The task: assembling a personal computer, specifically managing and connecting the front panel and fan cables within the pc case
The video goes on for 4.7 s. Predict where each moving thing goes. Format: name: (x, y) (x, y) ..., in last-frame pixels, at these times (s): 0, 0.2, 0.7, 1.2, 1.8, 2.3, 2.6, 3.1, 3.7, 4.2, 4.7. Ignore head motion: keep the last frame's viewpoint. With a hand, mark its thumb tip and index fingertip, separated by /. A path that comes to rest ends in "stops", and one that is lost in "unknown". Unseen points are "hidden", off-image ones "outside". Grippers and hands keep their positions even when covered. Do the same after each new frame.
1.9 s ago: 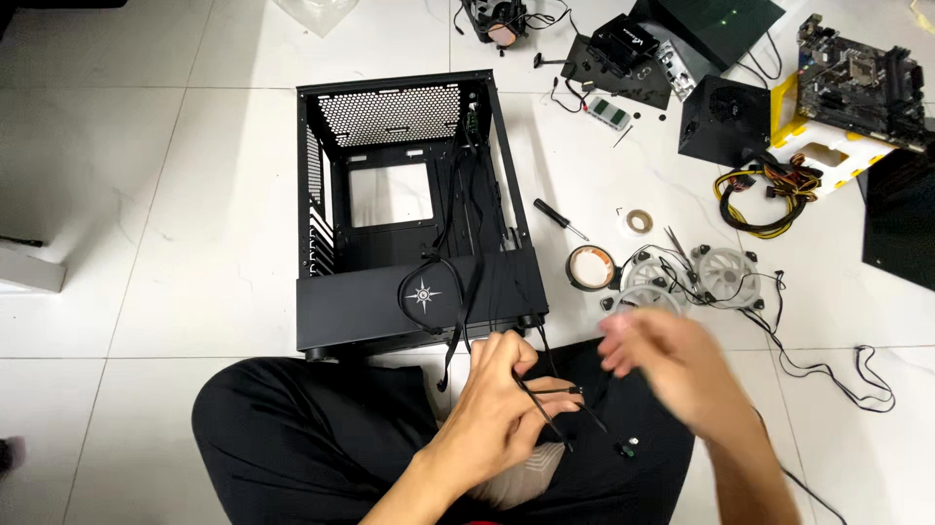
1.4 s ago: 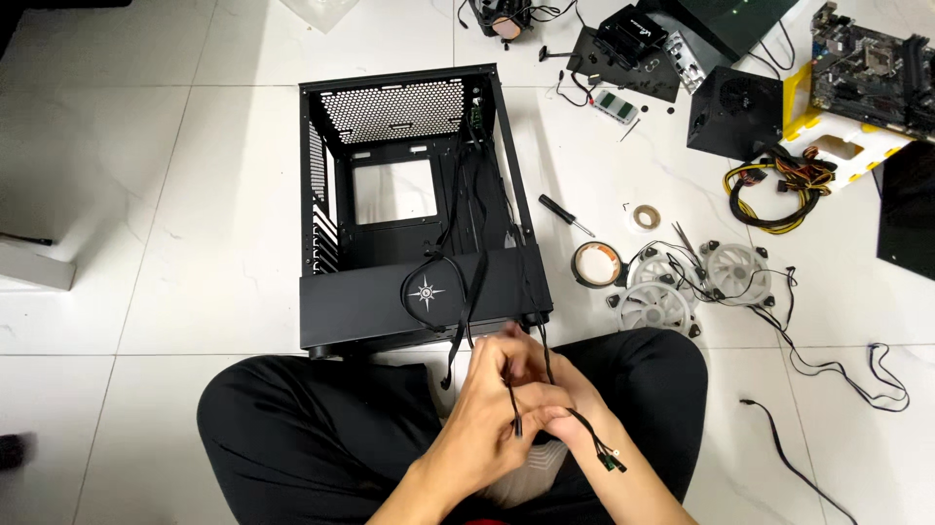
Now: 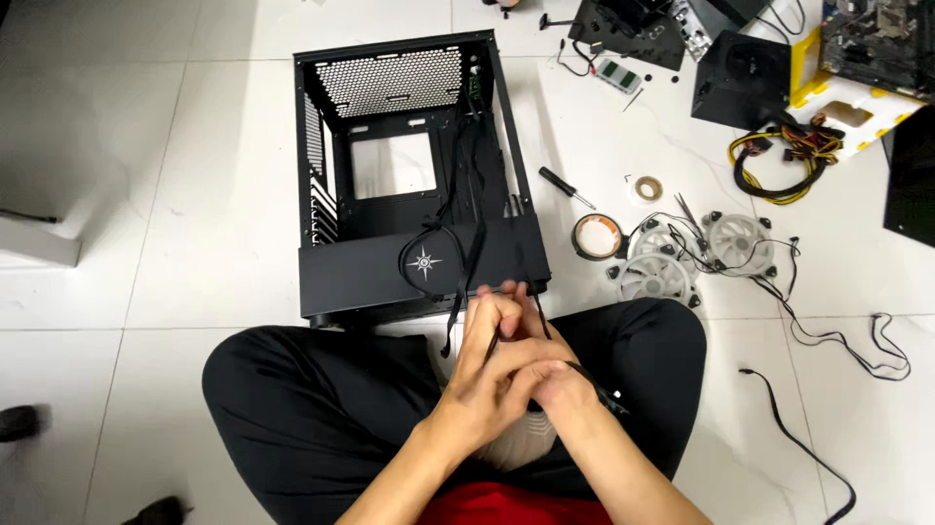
black front-panel cable bundle: (549, 343) (536, 341) (560, 364) (549, 347) (541, 349) (546, 349) (538, 353) (584, 352) (626, 361) (640, 353) (630, 342)
left hand: (554, 356)/(565, 348) (536, 360)/(548, 355) (563, 379)/(558, 384) (556, 359)/(567, 350) (534, 364)/(544, 355) (548, 365)/(553, 360) (535, 368)/(548, 359) (564, 370)/(581, 375) (602, 357)/(635, 365) (640, 360)/(656, 351) (639, 352)/(650, 354)
right hand: (515, 319)/(488, 303) (536, 334)/(519, 323) (570, 374)/(568, 383) (614, 339)/(591, 331) (540, 333)/(526, 332) (551, 335)/(534, 321) (535, 370)/(523, 332) (604, 369)/(583, 366) (681, 383)/(665, 371) (689, 376)/(676, 368) (676, 406)/(706, 311)

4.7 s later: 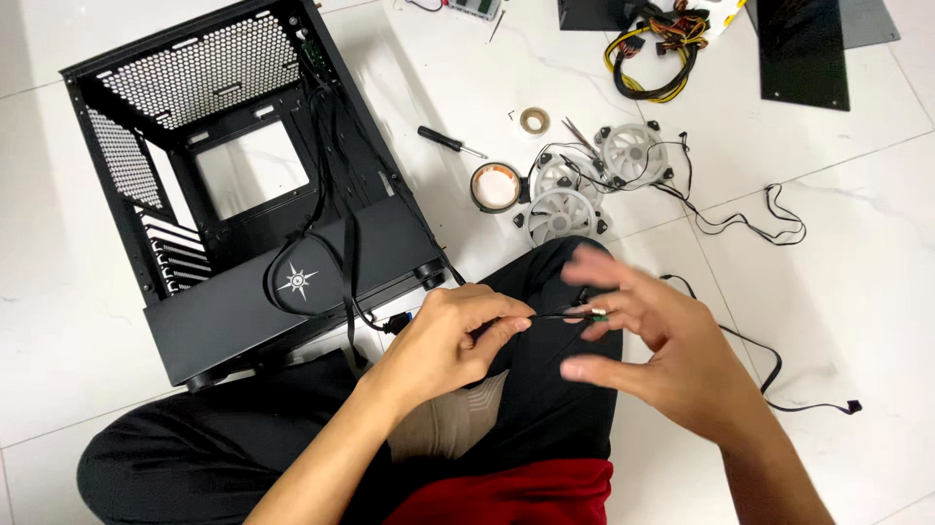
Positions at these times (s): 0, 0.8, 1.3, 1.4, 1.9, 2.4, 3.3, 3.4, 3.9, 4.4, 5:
black front-panel cable bundle: (511, 314) (497, 315) (490, 302) (480, 297) (410, 273) (373, 250) (362, 275) (363, 276) (363, 298) (374, 300) (367, 292)
small black twist tie: (511, 115) (511, 115) (511, 115) (511, 115) (511, 115) (484, 146) (374, 271) (378, 272) (370, 299) hidden hidden
left hand: (522, 322)/(535, 320) (512, 330)/(523, 330) (524, 303)/(536, 305) (524, 303)/(530, 303) (447, 273)/(453, 270) (387, 244)/(400, 243) (382, 285)/(385, 275) (382, 286)/(387, 279) (375, 305)/(384, 313) (387, 309)/(398, 308) (387, 306)/(387, 278)
right hand: (571, 367)/(580, 257) (539, 316)/(541, 324) (541, 303)/(541, 304) (530, 302)/(530, 304) (516, 127)/(517, 124) (496, 110)/(494, 115) (394, 263)/(397, 271) (397, 267)/(403, 274) (378, 300)/(382, 290) (385, 291)/(377, 294) (377, 286)/(371, 287)

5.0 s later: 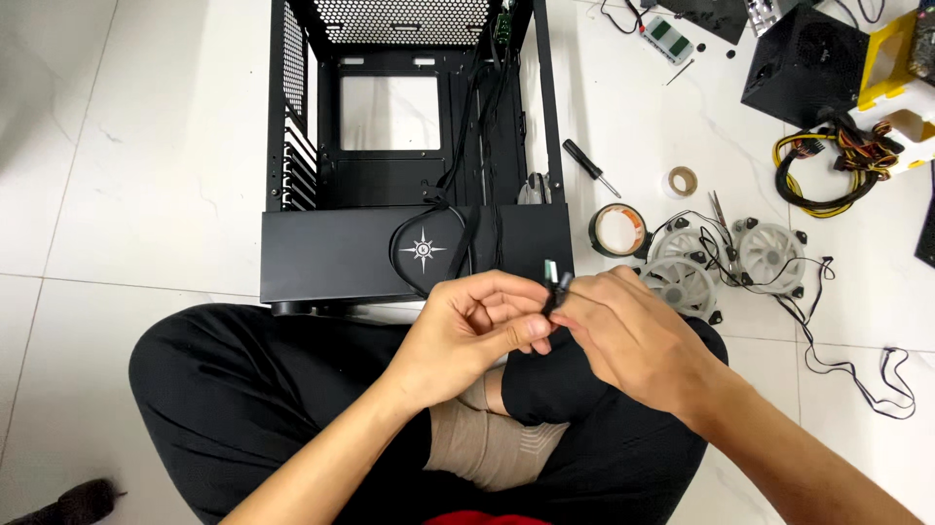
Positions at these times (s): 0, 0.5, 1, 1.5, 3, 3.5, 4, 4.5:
black front-panel cable bundle: (535, 303) (524, 307) (519, 336) (516, 334) (526, 367) (519, 379) (525, 379) (528, 376)
left hand: (544, 325)/(551, 295) (539, 329)/(541, 313) (534, 388)/(534, 384) (519, 357)/(530, 363) (515, 405)/(513, 381) (532, 437)/(541, 431) (531, 440)/(534, 426) (525, 442)/(528, 427)
right hand: (561, 306)/(553, 304) (551, 321)/(548, 327) (545, 372)/(568, 380) (592, 404)/(548, 365) (554, 407)/(557, 421) (554, 428)/(550, 412) (547, 439)/(543, 428) (548, 434)/(544, 428)

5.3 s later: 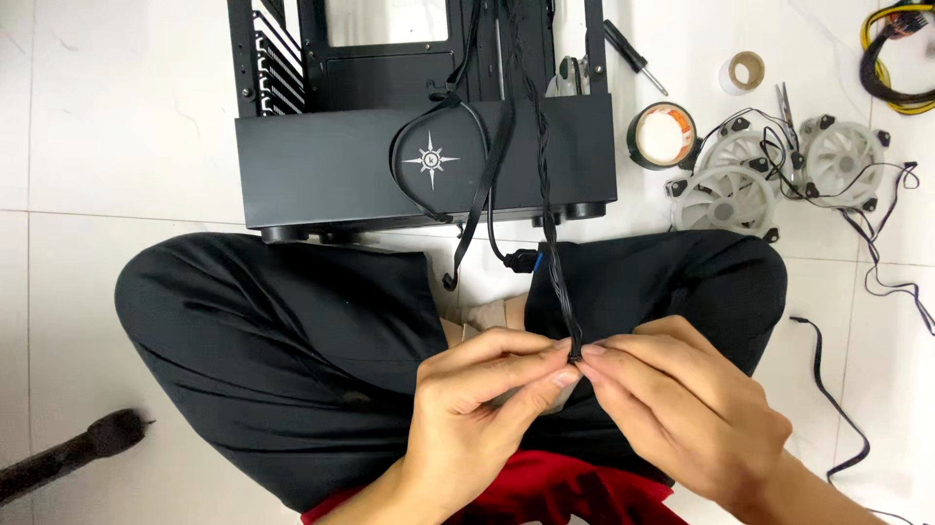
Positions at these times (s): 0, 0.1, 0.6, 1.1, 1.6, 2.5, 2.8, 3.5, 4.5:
black front-panel cable bundle: (560, 292) (564, 289) (598, 280) (597, 282) (569, 278) (583, 275) (589, 275) (560, 274) (547, 272)
small black twist tie: (576, 356) (577, 353) (574, 345) (572, 338) (570, 331) hidden hidden (573, 326) hidden
left hand: (569, 377)/(572, 353) (567, 372)/(574, 348) (561, 358)/(587, 335) (536, 347)/(567, 333) (567, 345)/(569, 321) (565, 336)/(572, 329) (536, 342)/(566, 332) (571, 346)/(569, 323) (570, 362)/(568, 332)
right hand: (589, 365)/(592, 353) (594, 359)/(590, 350) (595, 352)/(589, 348) (575, 358)/(578, 369) (606, 335)/(607, 322) (585, 333)/(585, 351) (571, 345)/(588, 357) (596, 323)/(587, 321) (592, 307)/(562, 290)

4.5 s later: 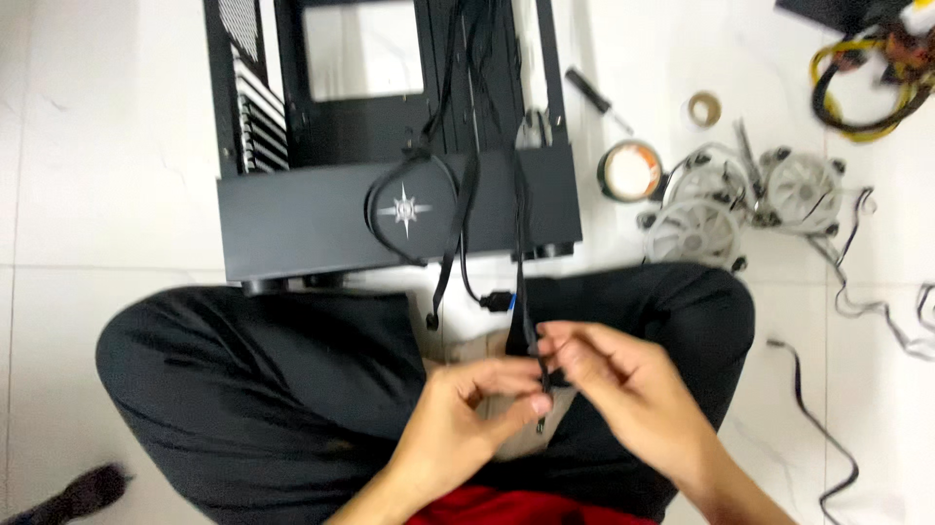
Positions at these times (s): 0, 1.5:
black PC case: (392, 117) (391, 76)
black front-panel cable bundle: (526, 314) (546, 235)
left hand: (548, 407)/(545, 376) outside
right hand: (566, 351)/(539, 334) (563, 107)/(580, 112)

